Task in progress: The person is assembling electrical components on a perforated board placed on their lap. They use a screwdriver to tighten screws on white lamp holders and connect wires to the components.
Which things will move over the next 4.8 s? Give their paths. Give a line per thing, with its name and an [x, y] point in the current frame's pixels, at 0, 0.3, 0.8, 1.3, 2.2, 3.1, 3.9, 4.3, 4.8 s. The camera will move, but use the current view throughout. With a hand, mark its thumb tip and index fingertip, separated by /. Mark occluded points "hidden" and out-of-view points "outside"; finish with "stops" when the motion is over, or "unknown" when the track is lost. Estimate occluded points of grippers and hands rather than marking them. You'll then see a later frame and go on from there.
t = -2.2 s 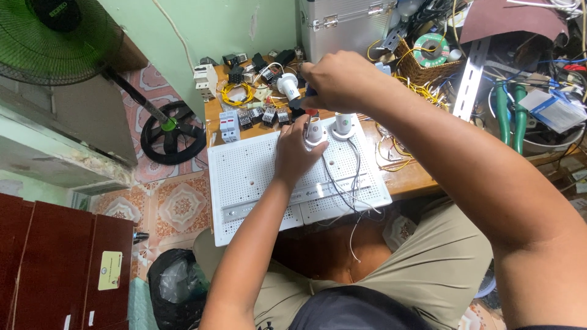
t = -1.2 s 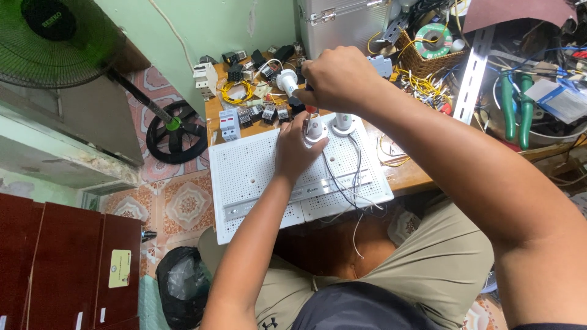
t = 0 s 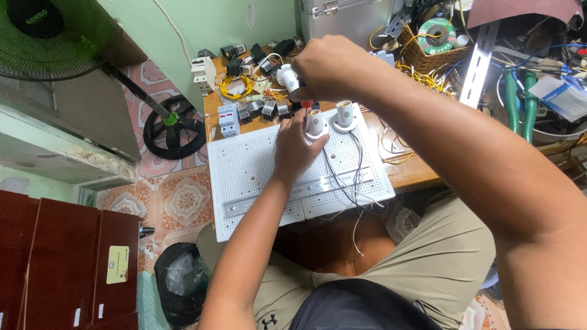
orange and blue screwdriver: [306, 102] [303, 101] [320, 85] [333, 91] [324, 94] [328, 91] [336, 82] [337, 90] [325, 97]
left hand: [328, 137]/[306, 109] [328, 138]/[306, 111] [327, 137]/[311, 110] [326, 137]/[310, 109] [322, 133]/[310, 109] [345, 95]/[336, 95] [343, 92]/[345, 96] [339, 103]/[338, 103] [319, 142]/[322, 110]
right hand: [293, 95]/[316, 81] [300, 95]/[303, 80] [311, 69]/[334, 65] [328, 78]/[348, 67] [305, 79]/[323, 67] [316, 91]/[336, 69] [317, 89]/[344, 75] [311, 72]/[357, 81] [301, 86]/[339, 78]

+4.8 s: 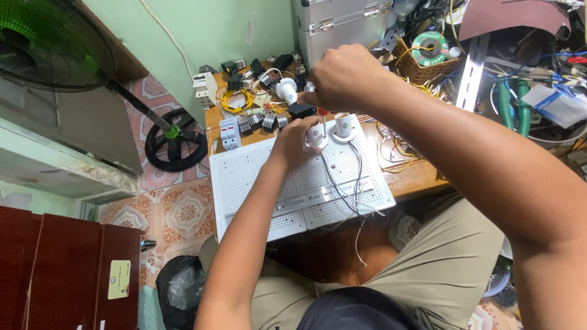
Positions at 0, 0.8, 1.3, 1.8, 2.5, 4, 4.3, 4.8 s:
orange and blue screwdriver: [323, 109] [330, 107] [334, 105] [329, 105] [327, 104] [324, 107] [327, 106] [332, 106]
right hand: [299, 100]/[336, 91] [313, 89]/[348, 89] [321, 86]/[355, 95] [311, 96]/[346, 88] [323, 105]/[317, 91] [320, 110]/[326, 91] [302, 95]/[342, 87] [316, 95]/[345, 81]

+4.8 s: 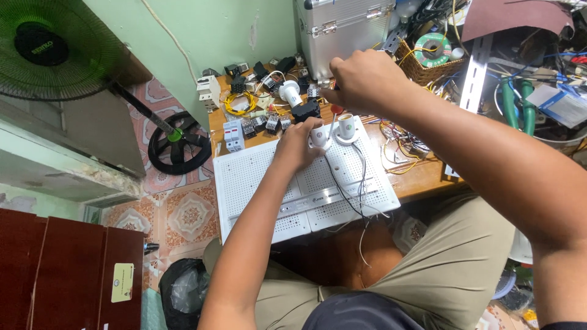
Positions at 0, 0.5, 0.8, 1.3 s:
orange and blue screwdriver: [337, 107] [332, 113] [379, 82] [469, 240]
right hand: [320, 97]/[349, 82] [322, 98]/[336, 88] [379, 70]/[397, 75] [488, 223]/[473, 228]

